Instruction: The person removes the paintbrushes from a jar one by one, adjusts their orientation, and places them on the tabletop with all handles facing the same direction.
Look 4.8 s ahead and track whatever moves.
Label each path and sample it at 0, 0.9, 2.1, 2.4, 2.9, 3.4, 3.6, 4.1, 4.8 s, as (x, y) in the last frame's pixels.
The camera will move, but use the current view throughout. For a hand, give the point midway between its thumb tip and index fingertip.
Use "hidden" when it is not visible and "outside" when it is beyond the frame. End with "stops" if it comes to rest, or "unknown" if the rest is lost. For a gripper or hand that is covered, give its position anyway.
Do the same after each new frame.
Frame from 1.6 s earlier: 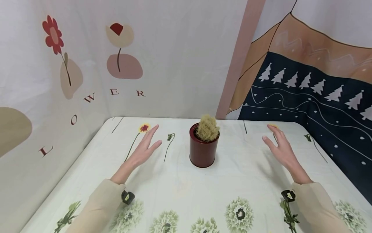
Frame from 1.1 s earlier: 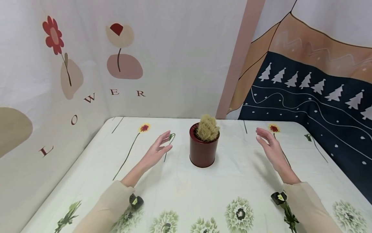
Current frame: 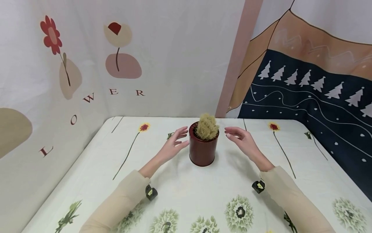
right hand: (222, 131) (213, 126) (215, 126) (215, 124) (214, 129) (210, 135) (208, 136) (209, 136) (217, 125)

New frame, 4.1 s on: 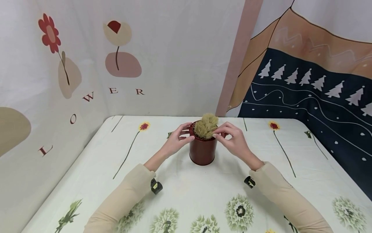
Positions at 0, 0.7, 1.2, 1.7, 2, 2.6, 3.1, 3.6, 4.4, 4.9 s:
narrow paintbrush with orange handle: (213, 130) (215, 128) (218, 126) (223, 119) (227, 116) (240, 118) (240, 131) (235, 144) (232, 151) (228, 152)
right hand: (209, 135) (217, 125) (228, 115) (236, 104) (243, 100) (253, 99) (245, 111) (238, 122) (228, 129) (224, 132)

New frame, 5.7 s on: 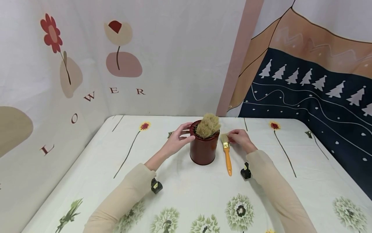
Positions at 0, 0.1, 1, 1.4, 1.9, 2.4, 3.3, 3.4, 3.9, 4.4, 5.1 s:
medium paintbrush with orange handle: hidden hidden hidden hidden hidden hidden hidden hidden (203, 131) (204, 132) (210, 127)
right hand: (223, 135) (223, 135) (225, 133) (222, 133) (220, 135) (214, 137) (202, 133) (202, 133) (204, 131) (210, 124) (222, 111)

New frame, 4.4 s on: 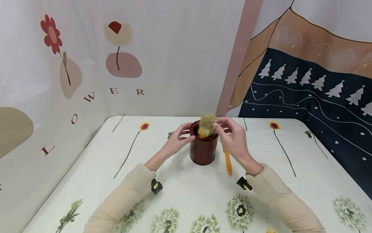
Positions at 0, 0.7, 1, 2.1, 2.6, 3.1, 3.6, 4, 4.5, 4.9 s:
medium paintbrush with orange handle: (204, 132) (211, 127) (212, 122) (231, 132) hidden (242, 142) (246, 144) (248, 148) stops
right hand: (210, 124) (221, 111) (225, 103) (239, 107) (242, 115) (247, 119) (249, 121) (247, 125) (248, 128) (245, 131)

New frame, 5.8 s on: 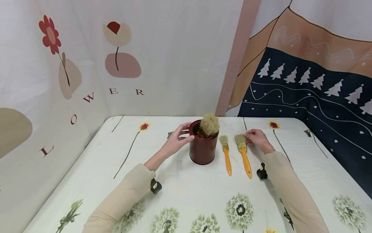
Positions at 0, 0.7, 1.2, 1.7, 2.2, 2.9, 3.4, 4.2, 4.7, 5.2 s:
wide paintbrush with orange handle: hidden hidden hidden hidden hidden (206, 130) (205, 131) (209, 128) (216, 122) (228, 113)
right hand: (241, 135) (241, 132) (232, 125) (222, 125) (209, 125) (204, 128) (206, 126) (214, 115) (228, 106) (245, 96)

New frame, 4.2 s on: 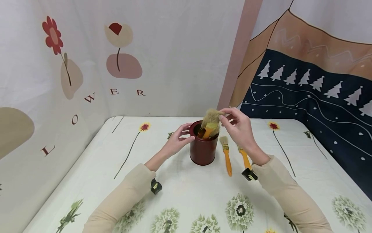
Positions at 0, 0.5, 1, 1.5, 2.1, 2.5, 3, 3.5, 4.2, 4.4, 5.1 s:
wide paintbrush with orange handle: (210, 129) (217, 123) (229, 114) (241, 108) (249, 116) (252, 129) (258, 138) (263, 143) (266, 149) (265, 151) (264, 154)
right hand: (215, 115) (229, 106) (245, 97) (261, 92) (261, 99) (257, 107) (259, 115) (260, 120) (261, 127) (260, 130) (259, 137)

